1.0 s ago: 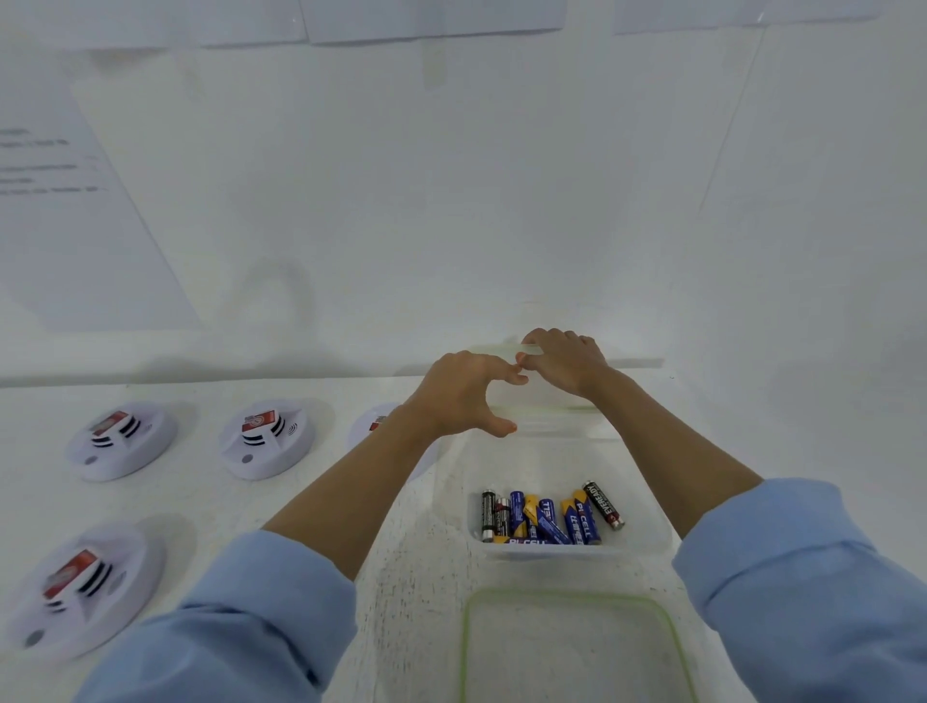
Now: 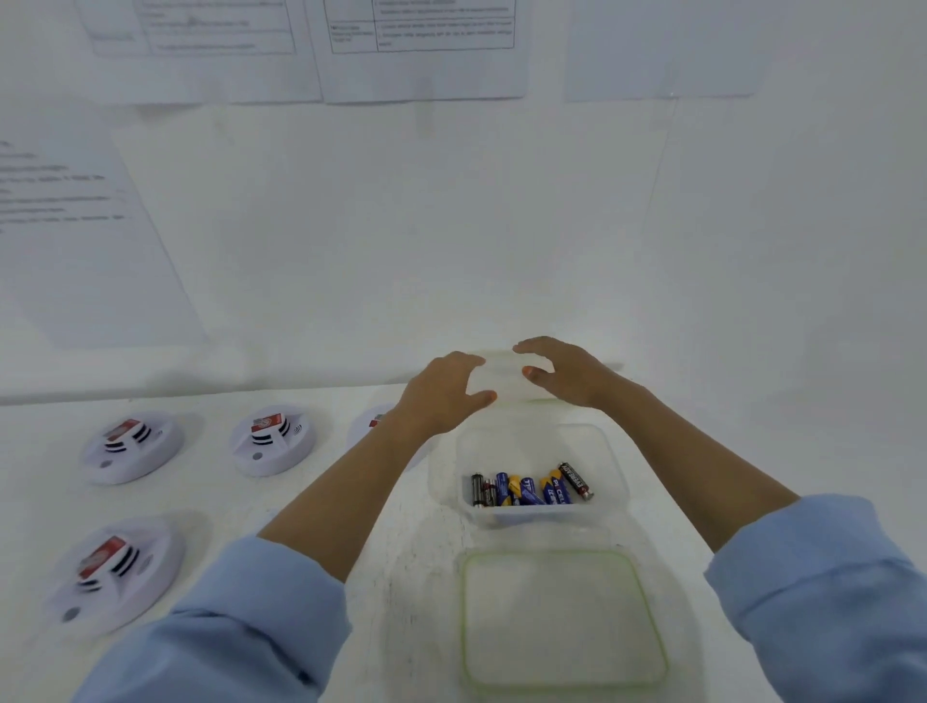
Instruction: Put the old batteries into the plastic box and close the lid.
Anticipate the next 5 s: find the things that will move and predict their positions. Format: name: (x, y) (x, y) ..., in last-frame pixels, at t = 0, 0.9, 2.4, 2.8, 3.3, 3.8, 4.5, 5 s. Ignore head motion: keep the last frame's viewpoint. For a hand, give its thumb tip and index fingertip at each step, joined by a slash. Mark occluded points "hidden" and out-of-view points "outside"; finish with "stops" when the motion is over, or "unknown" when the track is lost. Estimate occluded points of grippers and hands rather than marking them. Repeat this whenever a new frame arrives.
clear plastic lid with green rim: (559, 619) (559, 619) (540, 462) (540, 462) (538, 461) (548, 461) (535, 463) (536, 464)
left hand: (495, 389)/(483, 355) (482, 561)/(480, 507) (461, 454)/(458, 466) (462, 442)/(432, 451) (483, 467)/(459, 458) (554, 516)/(535, 433) (541, 521)/(531, 438) (541, 518)/(531, 441)
right hand: (524, 367)/(513, 346) (664, 574)/(608, 534) (599, 448)/(614, 451) (594, 444)/(626, 450) (583, 449)/(604, 410) (545, 423)/(531, 400) (532, 428)/(523, 410) (533, 426)/(522, 412)

